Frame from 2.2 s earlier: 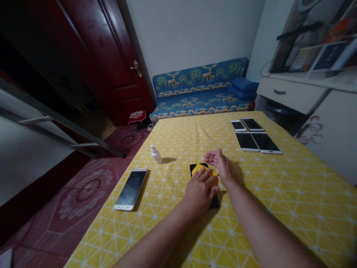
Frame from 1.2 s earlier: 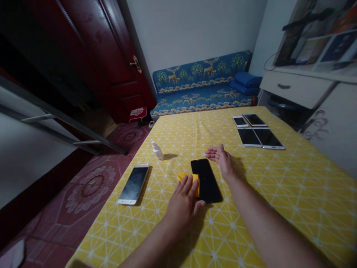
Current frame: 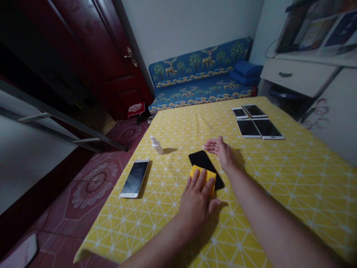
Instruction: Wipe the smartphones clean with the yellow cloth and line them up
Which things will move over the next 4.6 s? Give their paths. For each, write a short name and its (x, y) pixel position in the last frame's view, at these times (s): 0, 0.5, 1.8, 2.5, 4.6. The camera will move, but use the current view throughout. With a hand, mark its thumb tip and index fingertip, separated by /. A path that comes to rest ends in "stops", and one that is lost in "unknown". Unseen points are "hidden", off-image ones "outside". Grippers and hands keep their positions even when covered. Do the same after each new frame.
yellow cloth: (203, 178) (192, 171) (190, 158) stops
black smartphone: (206, 168) (207, 170) (213, 156) (251, 152) hidden
left hand: (221, 200)/(213, 178) (207, 186)/(199, 167) (194, 164)/(198, 159) stops
right hand: (221, 134)/(207, 142) (216, 137)/(206, 144) (206, 161)/(209, 147) (245, 155)/(245, 144) unknown

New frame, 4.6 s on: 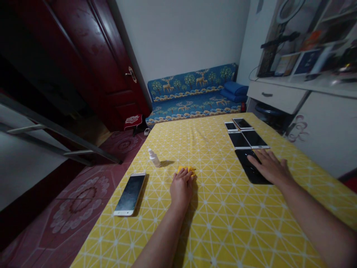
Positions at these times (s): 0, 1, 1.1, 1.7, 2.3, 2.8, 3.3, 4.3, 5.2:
yellow cloth: (187, 170) (187, 170) (187, 170) (187, 170) (196, 179) (193, 179) (193, 179) (193, 179) (183, 174)
gold-framed smartphone: (130, 194) (130, 194) (130, 194) (130, 194) (130, 194) (133, 189) (131, 191) (189, 177) (199, 186)
left hand: (192, 176)/(196, 172) (191, 176)/(195, 172) (192, 176)/(195, 172) (193, 177)/(197, 172) (196, 177)/(200, 173) (145, 187)/(137, 176) (138, 195)/(125, 181) (192, 179)/(184, 171) (187, 183)/(191, 172)

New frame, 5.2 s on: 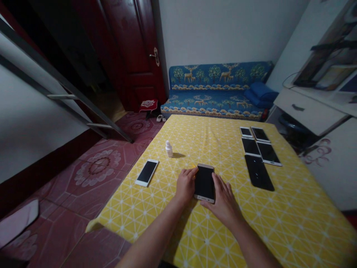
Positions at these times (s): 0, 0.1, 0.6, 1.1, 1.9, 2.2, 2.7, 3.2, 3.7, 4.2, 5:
yellow cloth: (191, 168) (193, 170) (189, 160) (182, 156) (203, 170) (209, 171) (208, 170) (207, 170) (198, 173) (196, 188) (196, 200)
left hand: (193, 177)/(198, 168) (192, 176)/(195, 168) (185, 156)/(187, 159) (185, 154)/(184, 157) (199, 176)/(206, 173) (205, 175)/(210, 176) (204, 173)/(212, 170) (200, 174)/(212, 168) (194, 179)/(202, 171) (194, 197)/(199, 183) (190, 206)/(197, 194)
right hand: (204, 198)/(213, 173) (205, 198)/(214, 174) (206, 197)/(213, 175) (206, 197)/(213, 176) (205, 197)/(212, 176) (205, 197)/(213, 175) (205, 194)/(212, 176) (208, 209)/(197, 201) (207, 210)/(197, 201) (209, 209)/(200, 203) (214, 207)/(205, 200)

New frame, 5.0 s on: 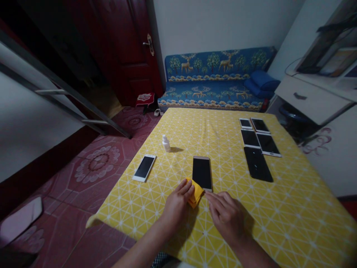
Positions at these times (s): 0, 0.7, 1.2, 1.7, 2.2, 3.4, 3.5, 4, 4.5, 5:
yellow cloth: (195, 193) (195, 192) (195, 191) (194, 191) (197, 184) (199, 160) (199, 161) (199, 182) (204, 175) (205, 159)
left hand: (189, 199)/(196, 187) (194, 207)/(196, 189) (194, 200)/(197, 190) (191, 194)/(194, 197) (197, 186)/(199, 187) (199, 160)/(199, 159) (199, 162)/(200, 162) (199, 182)/(201, 184) (204, 176)/(205, 177) (204, 159)/(205, 160)
right hand: (212, 199)/(203, 193) (215, 201)/(207, 195) (214, 194)/(222, 207) (211, 189)/(219, 201) stops

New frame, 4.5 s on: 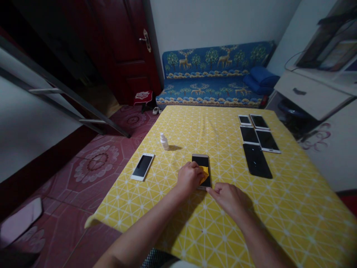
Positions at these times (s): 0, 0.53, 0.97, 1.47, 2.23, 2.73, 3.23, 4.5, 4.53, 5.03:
yellow cloth: (203, 173) (204, 157) (207, 170) (206, 184) (208, 189) (196, 186) (193, 173) (204, 172) (203, 172) (198, 172)
left hand: (203, 174)/(204, 176) (203, 157)/(204, 158) (207, 170)/(209, 171) (204, 185)/(208, 188) (207, 193)/(207, 194) (195, 187)/(198, 190) (193, 173)/(196, 177) (204, 174)/(207, 176) (203, 175)/(207, 176) (208, 192)/(192, 164)
right hand: (210, 188)/(218, 199) (210, 188)/(218, 199) (211, 189)/(219, 199) (213, 191)/(218, 198) (219, 196)/(218, 198) (219, 195)/(219, 198) (219, 195)/(219, 198) (219, 194)/(219, 197) (219, 194)/(219, 197) (206, 175)/(204, 176)

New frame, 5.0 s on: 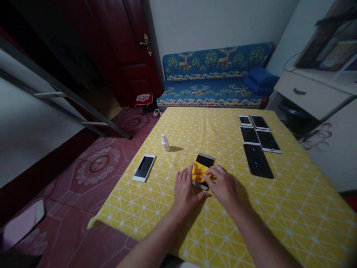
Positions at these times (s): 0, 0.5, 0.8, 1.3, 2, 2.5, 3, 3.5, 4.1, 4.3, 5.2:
yellow cloth: (200, 173) (198, 176) (205, 171) (209, 157) (204, 177) (203, 155) (196, 163) (195, 182) (212, 163) (215, 162) (214, 161)
left hand: (210, 193)/(193, 164) (206, 187)/(192, 163) (206, 189)/(193, 164) (206, 190)/(193, 165) (207, 189)/(193, 165) (206, 190)/(193, 165) (207, 190)/(191, 164) (204, 188)/(190, 163) (206, 190)/(193, 165) (205, 183)/(193, 165) (210, 179)/(201, 164)
right hand: (207, 176)/(206, 176) (205, 179)/(198, 178) (212, 174)/(204, 173) (215, 159)/(209, 158) (213, 181)/(202, 181) (210, 156)/(204, 156) (202, 165)/(195, 166) (205, 185)/(196, 188) (216, 167)/(210, 164) (217, 163)/(212, 160) (216, 163)/(211, 163)

